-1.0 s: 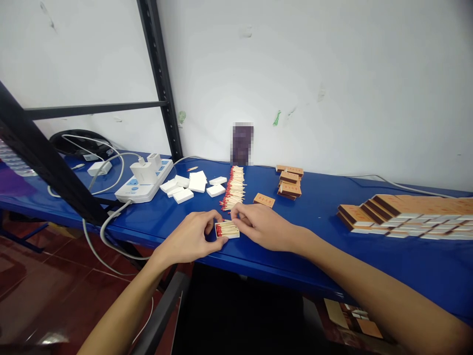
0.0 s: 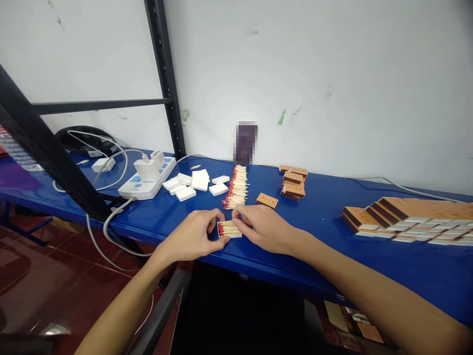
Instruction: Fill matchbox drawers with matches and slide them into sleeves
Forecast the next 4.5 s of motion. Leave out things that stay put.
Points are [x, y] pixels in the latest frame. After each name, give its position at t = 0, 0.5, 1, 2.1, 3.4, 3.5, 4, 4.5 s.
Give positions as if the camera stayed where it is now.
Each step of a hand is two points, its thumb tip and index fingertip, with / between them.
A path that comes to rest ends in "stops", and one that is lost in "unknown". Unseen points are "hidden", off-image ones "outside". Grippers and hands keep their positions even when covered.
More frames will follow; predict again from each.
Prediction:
right hand: [235, 219]/[235, 223] [239, 207]/[240, 210] [238, 220]/[239, 221] [238, 206]/[238, 209] [236, 208]/[237, 212] [236, 209]/[236, 212] [243, 228]/[245, 231] [238, 212]/[234, 214]

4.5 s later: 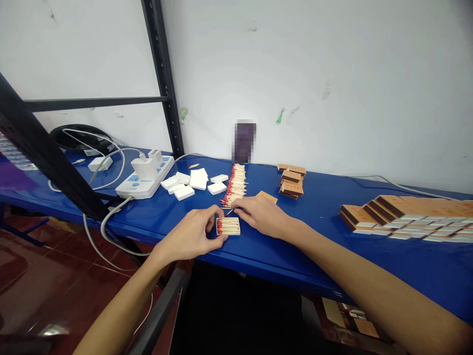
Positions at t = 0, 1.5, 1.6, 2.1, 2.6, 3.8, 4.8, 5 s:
orange-brown matchbox sleeve: [267, 198] [261, 218] [254, 228] [248, 224] [232, 229] [361, 210] stops
white matchbox drawer: [184, 192] [184, 192] [184, 192] [184, 192] [184, 192] [184, 192] [207, 194] [202, 205]
left hand: [225, 236]/[223, 224] [229, 232]/[221, 226] [228, 233]/[221, 227] [228, 237]/[223, 227] [232, 246]/[234, 213] [228, 230]/[228, 222] [207, 200]/[203, 197] [209, 211]/[197, 206]
right hand: [238, 210]/[233, 213] [261, 225]/[256, 214] [256, 238]/[250, 225] [246, 234]/[243, 221] [228, 240]/[227, 231] [347, 222]/[330, 198] [294, 193]/[288, 187] [293, 193]/[288, 189]

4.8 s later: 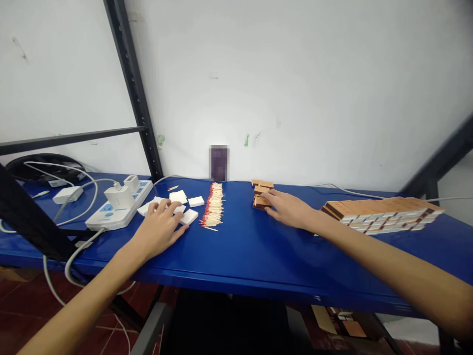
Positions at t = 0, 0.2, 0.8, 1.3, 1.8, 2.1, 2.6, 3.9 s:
white matchbox drawer: [188, 217] [182, 228] [207, 245] [207, 244] [207, 244] [208, 245] [209, 249] [204, 242]
orange-brown matchbox sleeve: [261, 200] [261, 200] [258, 210] [255, 220] stops
left hand: [187, 223]/[184, 220] [189, 234]/[178, 231] [204, 234]/[196, 251] [187, 224]/[197, 237] [182, 243]/[193, 239] [206, 256]/[203, 243] [208, 261]/[205, 247] [201, 251]/[204, 238]
right hand: [267, 207]/[262, 202] [266, 207]/[262, 204] [219, 229]/[222, 229] [220, 228]/[220, 230] stops

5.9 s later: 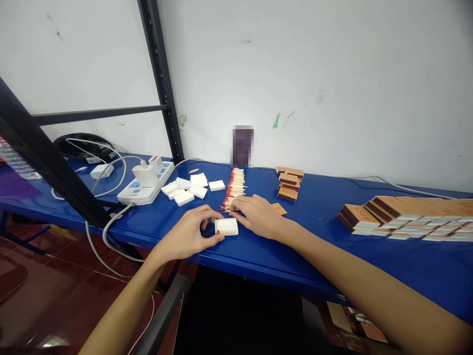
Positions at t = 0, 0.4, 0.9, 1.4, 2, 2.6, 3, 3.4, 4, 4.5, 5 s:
right hand: [230, 211]/[233, 213] [238, 212]/[238, 214] [241, 208]/[242, 211] [240, 208]/[242, 212] [240, 209]/[241, 213] [237, 209]/[237, 213] [235, 210]/[237, 214] [236, 211]/[237, 215] [238, 209]/[238, 211] [237, 211]/[238, 214] [230, 215]/[229, 217]

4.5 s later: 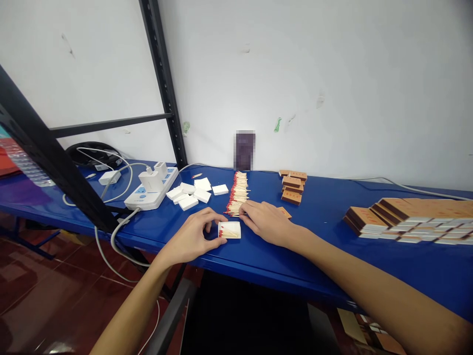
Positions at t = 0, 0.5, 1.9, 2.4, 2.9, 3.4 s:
white matchbox drawer: [229, 230] [226, 226] [226, 219] [228, 225] stops
red-tipped wooden match: hidden hidden hidden hidden [245, 226] [232, 224]
left hand: [227, 239]/[229, 224] [226, 234]/[226, 221] [221, 227]/[224, 211] [223, 234]/[229, 221] [221, 233]/[225, 221] [223, 237]/[228, 223]
right hand: [241, 215]/[242, 218] [235, 220]/[234, 221] [243, 214]/[247, 219] [235, 225]/[236, 227] [250, 223]/[251, 226] [238, 221]/[238, 225]

